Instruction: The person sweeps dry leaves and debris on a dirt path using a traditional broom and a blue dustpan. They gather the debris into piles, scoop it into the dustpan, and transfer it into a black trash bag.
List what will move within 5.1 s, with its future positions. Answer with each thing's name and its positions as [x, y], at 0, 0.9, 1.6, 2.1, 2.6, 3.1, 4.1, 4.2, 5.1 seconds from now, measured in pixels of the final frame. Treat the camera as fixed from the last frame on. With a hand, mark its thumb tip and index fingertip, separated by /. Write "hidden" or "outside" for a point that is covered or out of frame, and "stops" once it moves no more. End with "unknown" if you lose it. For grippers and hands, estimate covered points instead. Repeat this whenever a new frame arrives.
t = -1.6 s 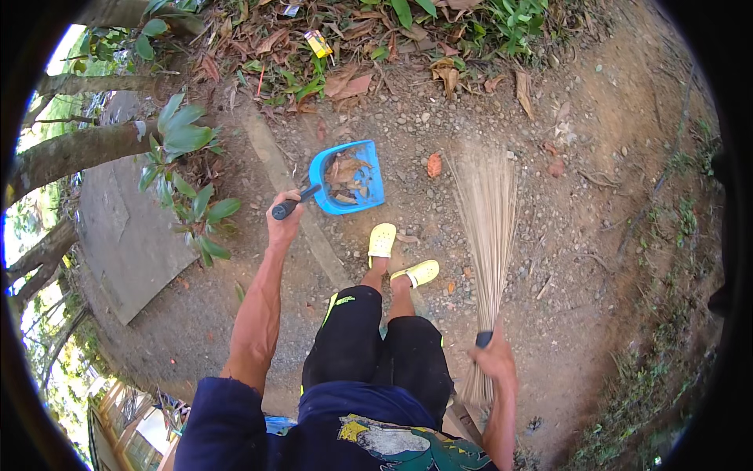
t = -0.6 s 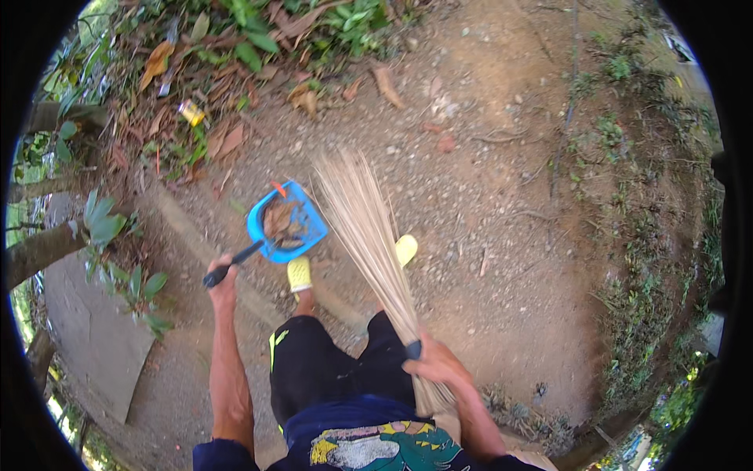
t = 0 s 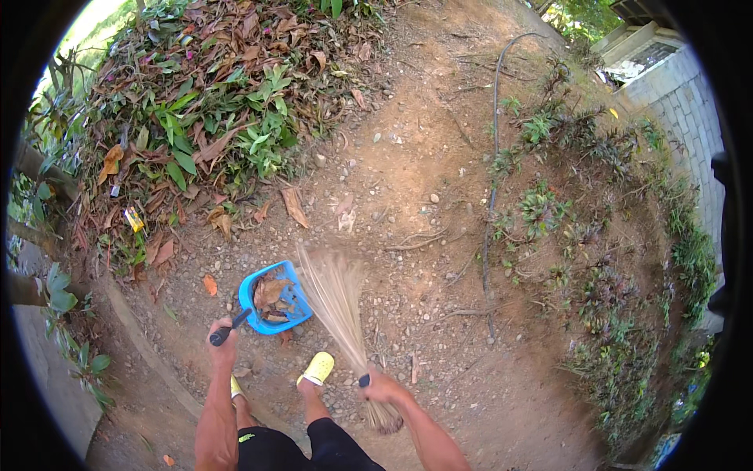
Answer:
blue dustpan with black handle: [275, 298] [262, 303] [246, 313] [237, 321] [177, 309] [77, 105] [190, 418] [210, 433] [248, 441]
straw stick broom: [346, 330] [375, 300] [342, 311] [315, 326] [359, 298] [346, 309] [226, 275] [220, 287] [266, 385]
left hand: [233, 332]/[229, 326] [231, 337]/[225, 330] [226, 346]/[219, 341] [209, 350]/[203, 344] [143, 376]/[138, 374] unknown
right hand: [361, 396]/[367, 367] [423, 385]/[429, 341] [411, 382]/[404, 337] [387, 380]/[376, 338] [409, 395]/[413, 369] [388, 390]/[393, 383] [304, 313]/[286, 275] [287, 313]/[267, 277] [317, 393]/[298, 372]

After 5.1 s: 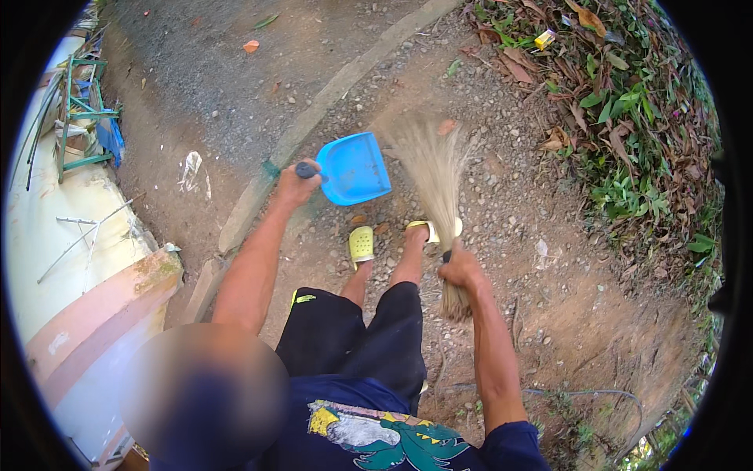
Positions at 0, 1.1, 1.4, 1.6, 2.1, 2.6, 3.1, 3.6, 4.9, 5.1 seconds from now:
blue dustpan with black handle: [352, 170] [327, 175] [310, 185] [300, 199] [290, 209] [291, 221] [282, 273] [276, 287] [254, 301] [251, 304]
straw stick broom: [440, 203] [409, 189] [368, 240] [401, 232] [361, 265] [338, 268] [427, 307] [339, 351] [327, 318] [328, 320]
left hand: [318, 178]/[317, 170] [306, 197]/[306, 188] [287, 208]/[287, 200] [274, 224]/[275, 215] [277, 222]/[277, 214] [277, 236]/[274, 228] [250, 297]/[246, 289] [263, 297]/[261, 290] [249, 314]/[247, 308] [237, 324]/[235, 317]
right hand: [444, 267]/[458, 241] [406, 262]/[424, 238] [393, 330]/[412, 290] [413, 334]/[442, 288] [388, 360]/[405, 317] [373, 344]/[384, 304] [427, 386]/[451, 357] [361, 414]/[376, 382] [341, 382]/[360, 356] [337, 377]/[358, 353]

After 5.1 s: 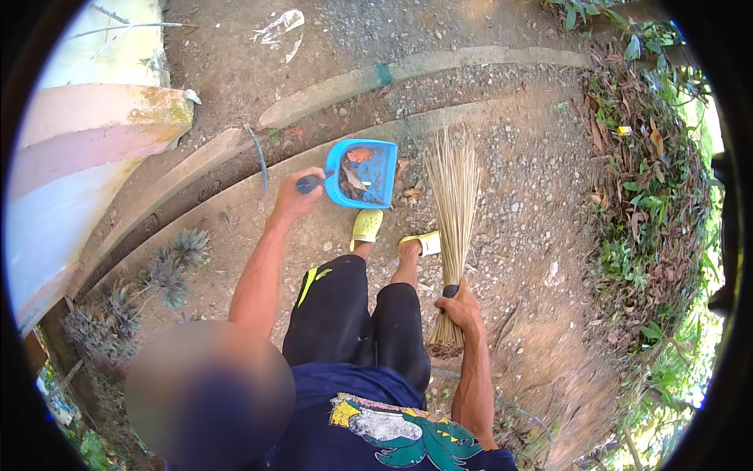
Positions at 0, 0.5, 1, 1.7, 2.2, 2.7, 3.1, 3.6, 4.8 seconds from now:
blue dustpan with black handle: [360, 174] [340, 179] [337, 179] [335, 183] [335, 180] [335, 180] [347, 182] [411, 160] [590, 45]
straw stick broom: [453, 233] [417, 266] [388, 261] [430, 232] [430, 270] [443, 280] [515, 315] [560, 279] [645, 96]
left hand: [316, 191]/[320, 181] [315, 190]/[319, 183] [316, 189]/[318, 183] [305, 195]/[308, 185] [307, 189]/[308, 180] [304, 190]/[301, 181] [292, 186]/[289, 178] [333, 157]/[328, 147] [567, 21]/[562, 13]
right hand: [440, 303]/[463, 281] [425, 355]/[446, 316] [395, 343]/[407, 310] [451, 307]/[463, 276] [431, 336]/[440, 312] [450, 384]/[458, 360] [461, 364]/[468, 360] [511, 335]/[513, 334] [663, 152]/[653, 139]

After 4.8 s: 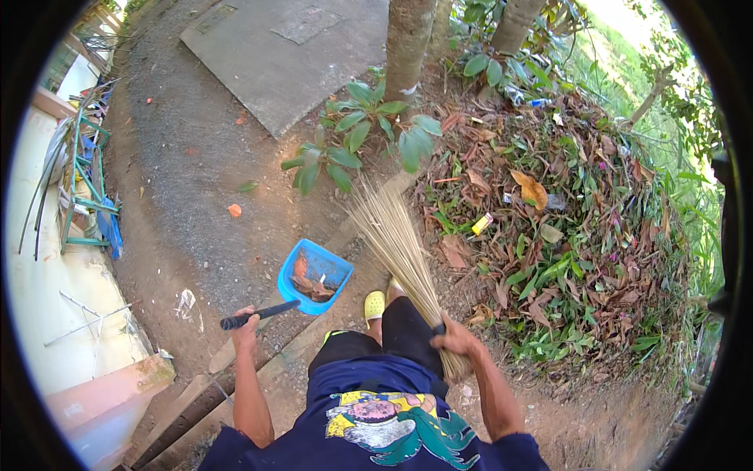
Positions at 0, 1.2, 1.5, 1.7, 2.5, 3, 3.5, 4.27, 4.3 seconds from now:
blue dustpan with black handle: [313, 278] [287, 195] [282, 199] [278, 202] [268, 209] [264, 204] [261, 205] stops
straw stick broom: [406, 268] [359, 175] [357, 136] [353, 177] [318, 76] [352, 182] [335, 141] [357, 164] [355, 160]
left hand: [257, 317]/[251, 311] [268, 231]/[266, 226] [261, 237]/[258, 234] [257, 242]/[254, 238] [244, 259]/[241, 255] [242, 257]/[238, 253] [238, 253]/[235, 250] [237, 261]/[233, 258] [236, 264]/[233, 261]
right hand: [434, 343]/[437, 314] [381, 202]/[384, 192] [376, 162]/[381, 162] [373, 199]/[377, 199] [317, 93]/[335, 88] [360, 208]/[370, 208] [352, 161]/[364, 148] [375, 180]/[385, 163] [375, 174]/[386, 157]

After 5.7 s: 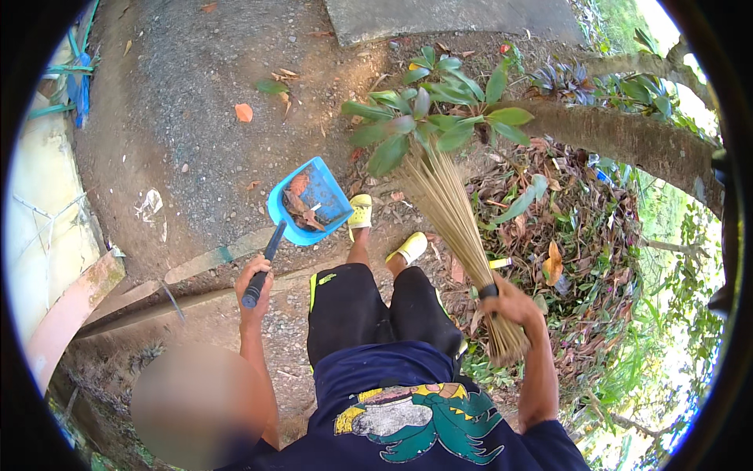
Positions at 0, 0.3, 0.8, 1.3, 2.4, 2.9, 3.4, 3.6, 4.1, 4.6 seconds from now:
blue dustpan with black handle: [308, 203] [308, 210] [306, 222] [315, 244] [333, 258] [321, 246] [277, 246] [262, 242] [275, 222] [312, 172]
straw stick broom: [459, 235] [481, 238] [470, 255] [477, 249] [456, 234] [465, 227] [375, 235] [429, 262] [403, 204] [398, 48]
left hand: [270, 273]/[266, 268] [274, 280]/[269, 275] [269, 288]/[265, 281] [270, 305]/[267, 298] [274, 318]/[271, 313] [269, 304]/[264, 298] [226, 295]/[223, 289] [218, 283]/[214, 276] [219, 257]/[217, 250] [258, 242]/[253, 235]
right hand: [482, 307]/[480, 279] [492, 302]/[493, 279] [494, 316]/[491, 287] [485, 290]/[486, 270] [448, 281]/[462, 261] [456, 276]/[467, 253] [408, 370]/[434, 317] [425, 379]/[458, 331] [418, 377]/[443, 348] [464, 154]/[470, 137]

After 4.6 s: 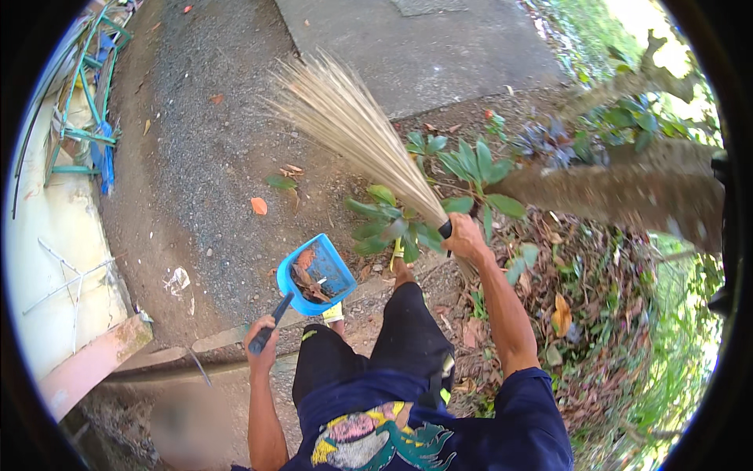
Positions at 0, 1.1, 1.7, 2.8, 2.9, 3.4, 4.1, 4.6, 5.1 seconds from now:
blue dustpan with black handle: [315, 276] [283, 298] [283, 301] [289, 301] [287, 298] [281, 282] [288, 277] [287, 276] [278, 273]
straw stick broom: [376, 153] [344, 183] [470, 371] [411, 355] [419, 344] [334, 352] [362, 363] [331, 346] [312, 355]
left hand: [276, 332]/[271, 327] [255, 340]/[252, 335] [252, 328]/[250, 321] [250, 321]/[250, 315] [254, 315]/[254, 309] [259, 295]/[260, 289] [250, 290]/[251, 283] [250, 291]/[250, 283] [242, 285]/[245, 280]
right hand: [444, 244]/[449, 226] [395, 294]/[407, 277] [420, 436]/[432, 427] [395, 404]/[402, 396] [393, 384]/[399, 381] [335, 414]/[345, 401] [348, 428]/[368, 410] [317, 395]/[324, 387] [288, 380]/[291, 380]

